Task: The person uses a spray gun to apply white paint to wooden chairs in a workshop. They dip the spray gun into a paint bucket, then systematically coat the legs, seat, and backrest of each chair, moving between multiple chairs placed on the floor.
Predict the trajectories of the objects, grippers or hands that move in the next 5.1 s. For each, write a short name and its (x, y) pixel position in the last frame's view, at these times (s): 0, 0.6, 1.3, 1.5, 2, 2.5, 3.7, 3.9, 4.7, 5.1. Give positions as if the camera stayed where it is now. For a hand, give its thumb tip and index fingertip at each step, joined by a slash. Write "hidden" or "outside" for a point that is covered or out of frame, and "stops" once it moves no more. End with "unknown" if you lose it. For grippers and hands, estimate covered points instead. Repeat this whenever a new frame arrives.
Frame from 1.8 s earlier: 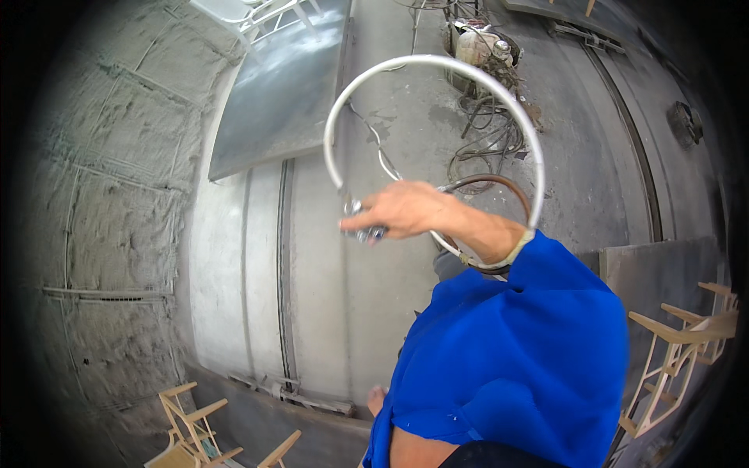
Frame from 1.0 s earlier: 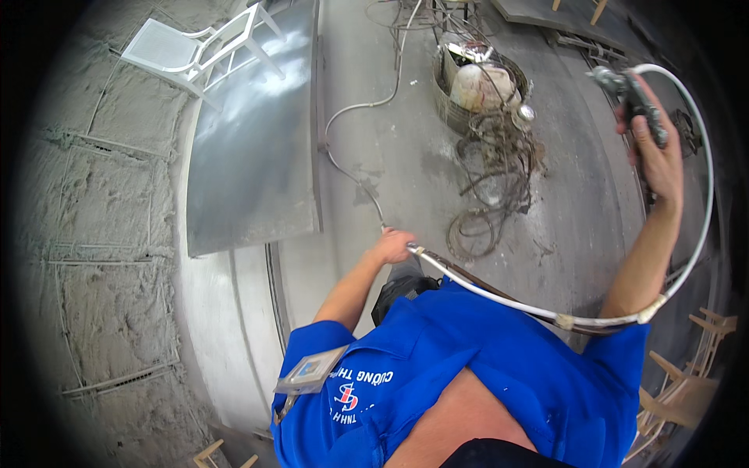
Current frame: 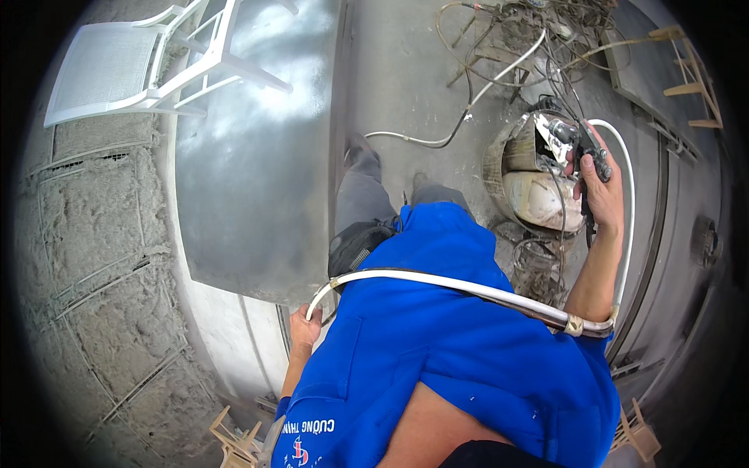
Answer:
metal spray gun: (585, 146) (543, 126) (503, 169) (508, 160) (493, 159) (481, 161) (291, 305) (273, 372) (312, 431) (387, 462)
white and brown spray hose: (491, 295) (492, 279) (475, 282) (480, 263) (483, 231) (487, 221) (359, 342) (355, 371) (269, 428) outside
left hand: (318, 310)/(314, 315) (298, 294)/(294, 299) (299, 246)/(295, 248) (317, 218)/(313, 221) (360, 170)/(355, 172) (366, 173)/(361, 174) (390, 351)/(389, 351) (407, 366)/(407, 364) (467, 320)/(468, 315) (481, 367)/(483, 360)
right hand: (582, 153)/(582, 124) (541, 136)/(542, 112) (497, 176)/(499, 154) (502, 166)/(508, 142) (486, 170)/(487, 146) (475, 172)/(473, 146) (290, 310)/(277, 302) (277, 379)/(263, 367) (315, 431)/(309, 434) (386, 457)/(390, 466)

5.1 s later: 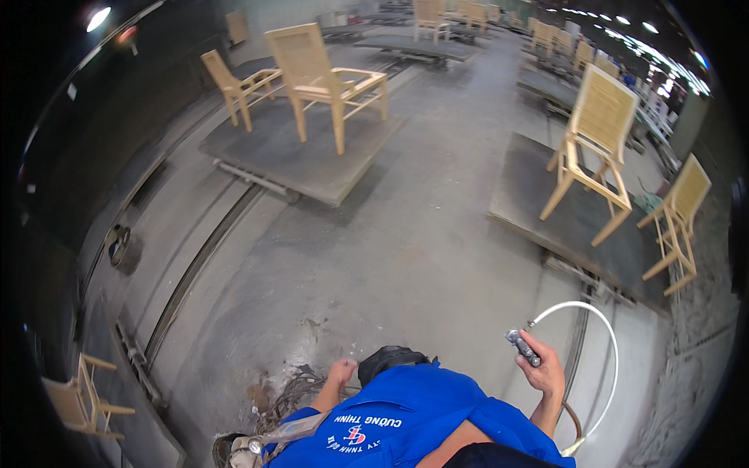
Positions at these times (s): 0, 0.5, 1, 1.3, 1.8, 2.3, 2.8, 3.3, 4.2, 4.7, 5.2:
metal spray gun: (523, 346) (497, 279) (510, 222) (519, 236) (491, 199) (479, 245) (483, 304) (471, 331) (483, 298) (467, 329) (541, 342)
white and brown spray hose: (603, 415) (596, 344) (579, 300) (570, 317) (505, 263) (542, 261) (527, 369) (492, 421) (520, 381) (488, 407) (559, 396)
left hand: (356, 365)/(353, 367) (348, 361)/(345, 359) (370, 267)/(369, 270) (390, 241)/(388, 244) (410, 196)/(406, 199) (481, 224)/(467, 231) (481, 214)/(469, 223) (515, 322)/(498, 339) (507, 263)/(493, 242) (521, 305)/(495, 299) (577, 275)/(576, 269)
right hand: (519, 360)/(522, 332) (493, 294)/(491, 267) (505, 231)/(505, 212) (510, 240)/(515, 226) (484, 199)/(493, 197) (470, 241)/(479, 246) (479, 298)/(483, 302) (460, 330)/(476, 331) (472, 294)/(488, 299) (464, 317)/(468, 329) (543, 339)/(540, 347)

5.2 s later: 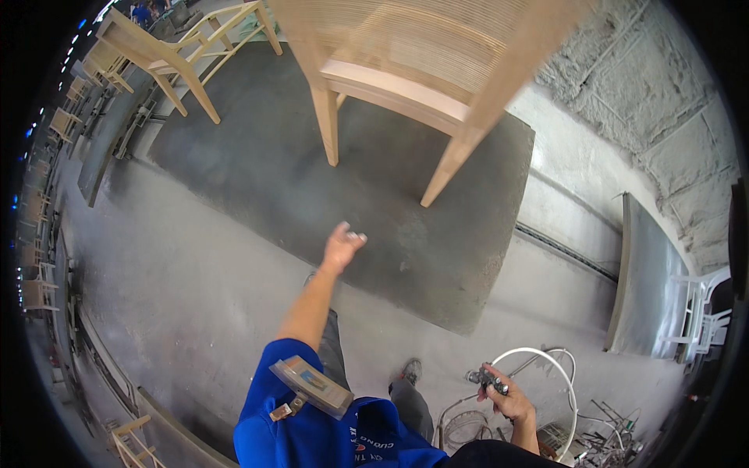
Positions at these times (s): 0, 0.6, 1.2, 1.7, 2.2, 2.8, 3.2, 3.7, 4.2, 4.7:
metal spray gun: (488, 379) (420, 308) (423, 155) (434, 61) (402, 140) (442, 77) (448, 29) (447, 59) (475, 17) outside
white and brown spray hose: (572, 398) (553, 322) (407, 267) (389, 153) (367, 237) (405, 193) (410, 127) (394, 182) (457, 189) (476, 180)
wooden chair with cane back: (404, 76) (447, 98) (430, 17) (433, 12) (441, 11) (458, 2) outside outside outside outside
left hand: (364, 238)/(348, 225) (367, 180)/(362, 176) (359, 63)/(345, 68) (387, 6)/(368, 10) (387, 5)/(370, 4) outside/(374, 3) (374, 26)/(367, 22) (390, 5)/(383, 7) (392, 14)/(383, 16) (388, 30)/(380, 28)
right hand: (490, 389)/(489, 368) (413, 316)/(428, 291) (421, 153)/(432, 153) (430, 56)/(439, 60) (396, 134)/(410, 137) (436, 71)/(448, 72) (449, 28)/(464, 33) (441, 54)/(446, 55) (464, 18)/(485, 5) outside

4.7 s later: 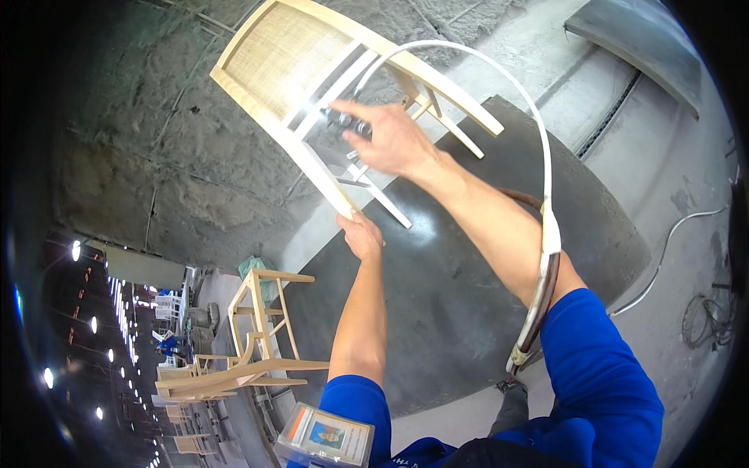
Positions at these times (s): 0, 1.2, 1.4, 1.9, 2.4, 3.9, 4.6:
metal spray gun: (345, 121) (410, 164) (401, 178) (481, 167) (518, 136) (518, 57) outside
white and brown spray hose: (550, 243) (489, 244) (486, 248) (515, 286) (576, 269) (621, 179) (592, 70)
wooden chair with cane back: (339, 94) (343, 114) (343, 115) (349, 112) (342, 102) (333, 104) (330, 97)
left hand: (353, 210)/(346, 214) (312, 185)/(312, 193) (311, 186)/(314, 193) (312, 185)/(315, 194) (308, 198)/(307, 206) (330, 226)/(320, 229) (357, 224)/(347, 223)
right hand: (352, 137)/(335, 107) (410, 173)/(405, 158) (402, 185)/(394, 170) (474, 172)/(486, 159) (514, 138)/(515, 129) (515, 56)/(510, 56) outside

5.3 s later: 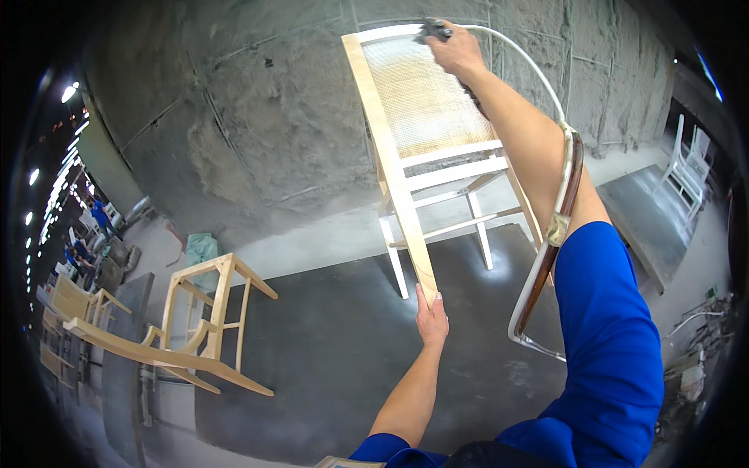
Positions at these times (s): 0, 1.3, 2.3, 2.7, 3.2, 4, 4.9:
metal spray gun: (434, 32) (318, 180) (518, 306) (668, 403) (657, 403) (648, 290) (570, 228)
white and brown spray hose: (569, 175) (534, 183) (631, 437) hidden hidden (686, 344) (646, 278)
wooden chair with cane back: (445, 164) (437, 169) (462, 171) (488, 188) (476, 247) (568, 271) (568, 271)
left hand: (439, 296)/(416, 284) (457, 250)/(441, 240) (439, 276)/(428, 271) (432, 323)/(417, 322) (433, 350)/(419, 351) (574, 428)/(575, 420) (664, 355)/(662, 356)
right hand: (428, 38)/(432, 22) (326, 188)/(312, 180) (490, 335)/(475, 296) (659, 415)/(666, 388) (655, 407)/(652, 392) (650, 297)/(643, 286) (568, 225)/(564, 226)

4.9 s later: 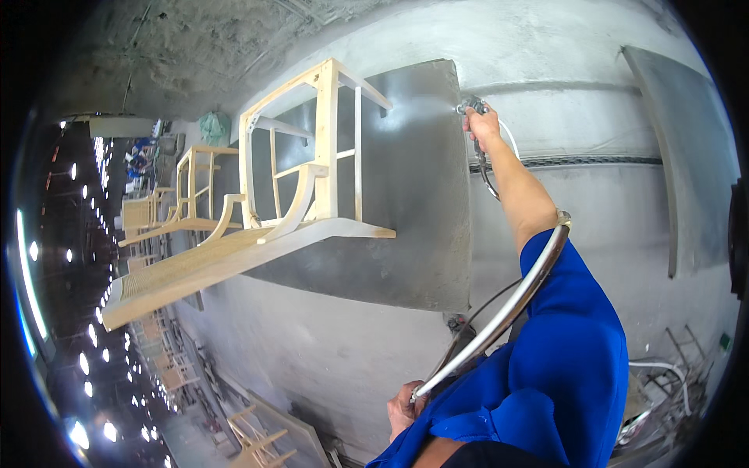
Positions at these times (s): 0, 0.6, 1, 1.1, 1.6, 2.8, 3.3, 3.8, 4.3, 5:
metal spray gun: (473, 110) (432, 35) (454, 151) (465, 166) (483, 212) (415, 322) outside (268, 354) (366, 300) (285, 360)
white and brown spray hose: (538, 269) (667, 191) (694, 222) (684, 236) (584, 338) (481, 462) outside outside (370, 444) outside
left hand: (428, 388)/(421, 385) (475, 367)/(474, 352) (480, 377)/(478, 366) (476, 385)/(474, 373) (445, 413)/(439, 404) (352, 402)/(351, 397) (321, 402)/(322, 401) (311, 391)/(311, 391) (303, 400)/(302, 395) (307, 399)/(307, 395)
right hand: (463, 107)/(466, 105) (433, 48)/(413, 31) (464, 163)/(425, 145) (475, 178)/(445, 156) (476, 214)/(478, 214) (430, 337)/(402, 319) outside/(245, 463) (287, 373)/(259, 343) (371, 311)/(365, 293) (286, 361)/(275, 350)

